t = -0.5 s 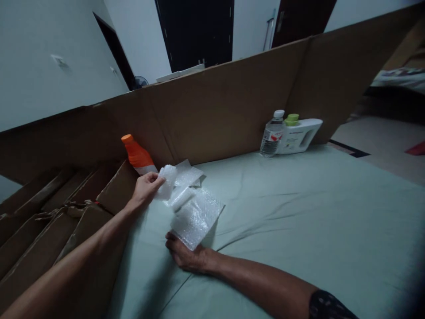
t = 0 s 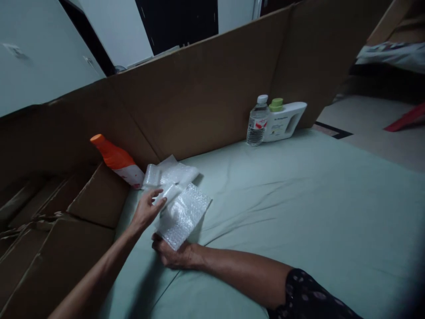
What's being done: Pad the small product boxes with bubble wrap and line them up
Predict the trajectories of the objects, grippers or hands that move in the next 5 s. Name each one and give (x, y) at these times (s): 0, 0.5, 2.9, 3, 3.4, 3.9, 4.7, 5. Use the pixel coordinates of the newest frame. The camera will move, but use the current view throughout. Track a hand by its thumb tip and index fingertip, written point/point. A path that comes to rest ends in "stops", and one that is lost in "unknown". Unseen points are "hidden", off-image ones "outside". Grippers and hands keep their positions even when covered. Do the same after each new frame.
open cardboard box of white and purple packs: (56, 270) (56, 270) (34, 286) (43, 291) (147, 274) (114, 278) (112, 281) (117, 274)
flat rectangular bubble wrap sheet: (183, 215) (196, 200) (182, 215) (182, 215) (182, 215) (182, 215) (182, 215) (199, 214)
folded bubble wrap piece: (159, 197) (191, 169) stops
left hand: (166, 197)/(162, 191) (156, 240)/(156, 232) (21, 309)/(29, 284) outside/(40, 296) outside outside/(94, 318) outside/(101, 315) outside/(101, 308)

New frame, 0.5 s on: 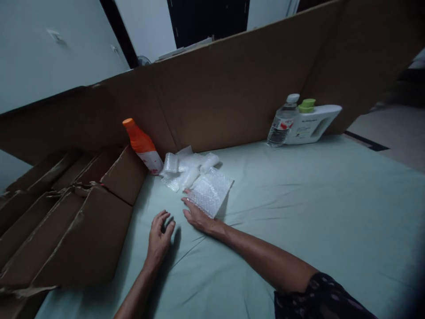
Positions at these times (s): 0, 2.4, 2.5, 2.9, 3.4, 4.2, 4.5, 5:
open cardboard box of white and purple packs: (76, 241) (76, 238) (85, 243) (165, 247) (137, 245) (134, 248) (138, 243) (139, 244)
flat rectangular bubble wrap sheet: (211, 192) (205, 199) (205, 199) (205, 199) (205, 199) (205, 199) (219, 202) (238, 211)
left hand: (173, 221)/(172, 215) (73, 251)/(76, 234) (80, 263)/(87, 244) outside (130, 281)/(119, 274) (132, 279)/(123, 274) (128, 282)/(124, 268) (131, 284)/(129, 272)

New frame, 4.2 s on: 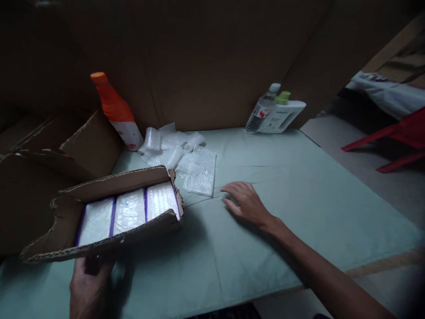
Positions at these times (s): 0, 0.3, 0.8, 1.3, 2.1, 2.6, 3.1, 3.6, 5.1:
open cardboard box of white and purple packs: (113, 220) (116, 216) (115, 216) (158, 170) stops
flat rectangular bubble wrap sheet: (200, 172) (204, 175) (221, 182) (221, 182) (195, 222) (150, 264) (165, 251) (163, 257) (146, 233)
left hand: (113, 246)/(101, 244) (109, 250)/(102, 239) (112, 252)/(108, 242) (144, 201)/(140, 195) (158, 259)/(154, 234) (127, 255)/(121, 234) (151, 256)/(154, 237) (136, 268)/(131, 273) (111, 250)/(120, 242)
right hand: (224, 197)/(219, 191) (219, 190)/(212, 189) (188, 229)/(178, 199) (198, 188)/(193, 179) (186, 251)/(179, 241) (175, 255)/(165, 250) (184, 244)/(175, 228) (189, 232)/(190, 225) (184, 218)/(174, 218)

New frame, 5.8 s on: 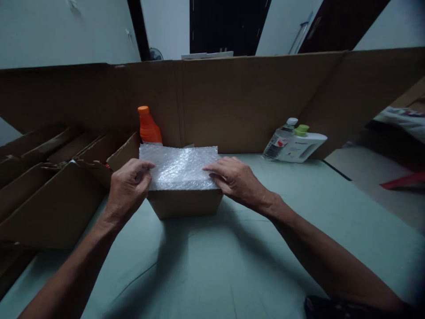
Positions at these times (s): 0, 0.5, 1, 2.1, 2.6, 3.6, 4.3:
open cardboard box of white and purple packs: (185, 195) (185, 195) (185, 195) (185, 195) (185, 195) (176, 218) (157, 239)
flat rectangular bubble wrap sheet: (179, 167) (183, 178) (190, 183) (192, 183) (185, 183) (176, 214) (159, 236)
left hand: (147, 172)/(155, 167) (156, 178)/(162, 180) (165, 189)/(167, 193) (172, 194)/(176, 188) (145, 200)/(149, 194) (147, 247)/(139, 235) (120, 278)/(117, 260)
right hand: (212, 173)/(202, 169) (212, 183)/(215, 191) (212, 181)/(212, 187) (213, 178)/(212, 181) (250, 176)/(245, 177) (204, 236)/(205, 215) (207, 274)/(202, 237)

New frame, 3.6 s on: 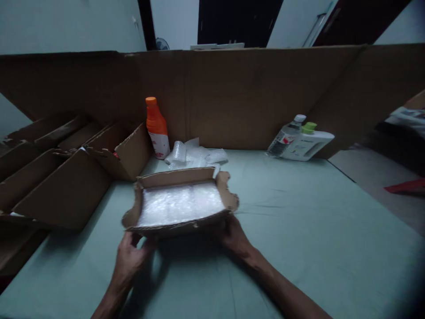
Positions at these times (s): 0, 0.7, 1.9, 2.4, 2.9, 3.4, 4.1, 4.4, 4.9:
open cardboard box of white and purple packs: (181, 207) (161, 229) (160, 226) (162, 228) (178, 222) (191, 218) (202, 210) (207, 209) (208, 209)
flat rectangular bubble wrap sheet: (181, 204) (165, 222) (161, 222) (163, 225) (179, 218) (190, 212) (199, 204) (204, 202) (205, 199)
left hand: (153, 231)/(146, 221) (129, 256)/(125, 242) (133, 255)/(130, 243) (139, 257)/(133, 247) (152, 251)/(145, 236) (163, 244)/(156, 230) (174, 236)/(168, 222) (178, 234)/(172, 221) (177, 234)/(171, 220)
right hand: (208, 225)/(209, 206) (209, 258)/(205, 225) (201, 251)/(203, 204) (203, 256)/(207, 209) unknown

